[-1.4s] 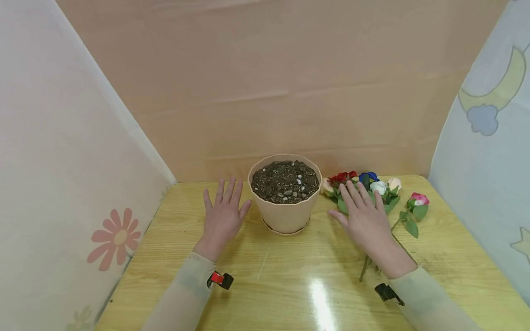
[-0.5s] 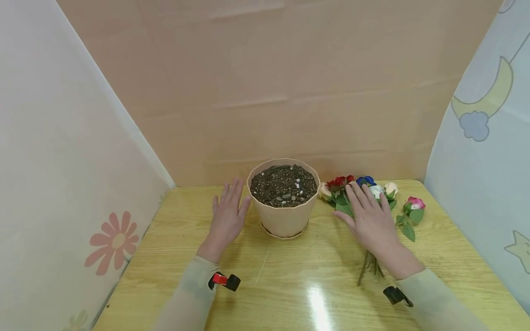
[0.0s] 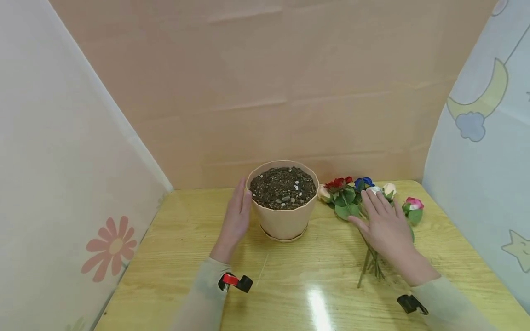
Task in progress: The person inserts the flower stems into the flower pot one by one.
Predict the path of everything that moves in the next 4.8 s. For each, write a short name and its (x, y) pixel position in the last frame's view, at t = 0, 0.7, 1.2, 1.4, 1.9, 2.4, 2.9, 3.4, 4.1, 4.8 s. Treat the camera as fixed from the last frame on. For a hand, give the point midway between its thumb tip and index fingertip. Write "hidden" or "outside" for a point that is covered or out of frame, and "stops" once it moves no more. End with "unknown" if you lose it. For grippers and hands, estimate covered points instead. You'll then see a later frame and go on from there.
red gerbera flower: (338, 185) (338, 185) (338, 185) (338, 185) (337, 185) (338, 185) (339, 174) (343, 157) (356, 127) (343, 76)
right hand: (363, 206) (364, 212) (361, 216) (361, 218) (359, 221) (360, 223) (360, 216) (357, 202) (354, 180) (333, 143)

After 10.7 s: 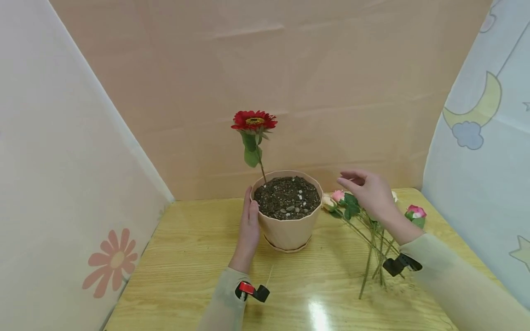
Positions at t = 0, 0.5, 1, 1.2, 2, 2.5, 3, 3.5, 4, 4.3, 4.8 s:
peach rose: (328, 201) (328, 201) (328, 201) (328, 201) (328, 201) (328, 201) (328, 200) (329, 194) (337, 167) (344, 148) (349, 108)
right hand: (344, 177) (361, 202) (365, 220) (364, 224) (364, 232) (362, 234) (363, 233) (364, 228) (361, 207) (358, 190) (347, 160)

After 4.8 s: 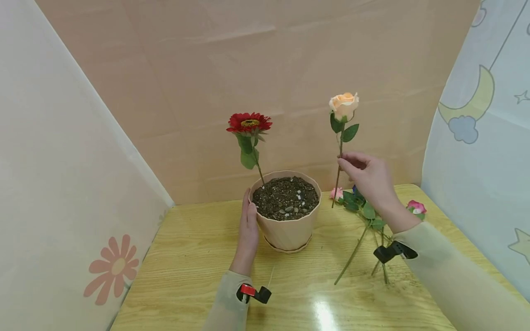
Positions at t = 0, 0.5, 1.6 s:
peach rose: (344, 107) (314, 82) (273, 102)
right hand: (343, 158) (322, 138) (281, 147)

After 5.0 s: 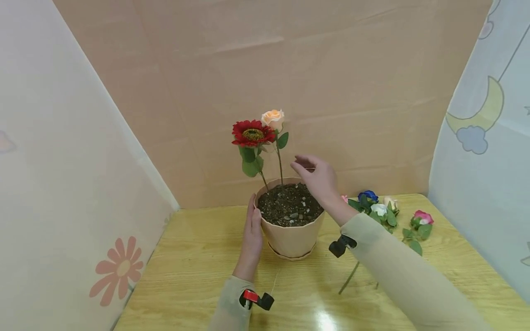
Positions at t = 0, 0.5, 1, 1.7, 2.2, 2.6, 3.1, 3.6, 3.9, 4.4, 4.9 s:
right hand: (297, 160) (329, 166) (365, 188) (376, 226) (372, 243) (371, 246) (367, 248) (366, 249) (370, 248) stops

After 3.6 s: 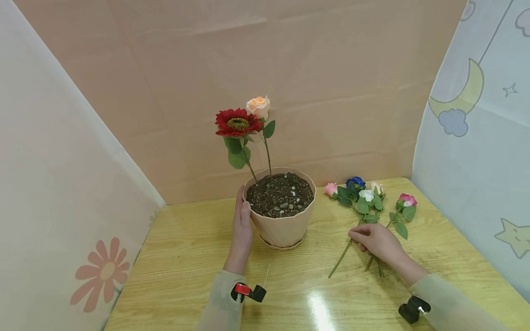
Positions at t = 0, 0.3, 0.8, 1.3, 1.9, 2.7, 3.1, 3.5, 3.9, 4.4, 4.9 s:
white rose: (366, 195) (366, 195) (366, 195) (366, 194) (365, 190) (362, 138) (354, 100) (345, 64) (327, 69) (301, 82) (289, 88)
right hand: (356, 236) (360, 234) (361, 238) (362, 237) (364, 232) (354, 187) (344, 159) (326, 133) (306, 130) (290, 135) (283, 138)

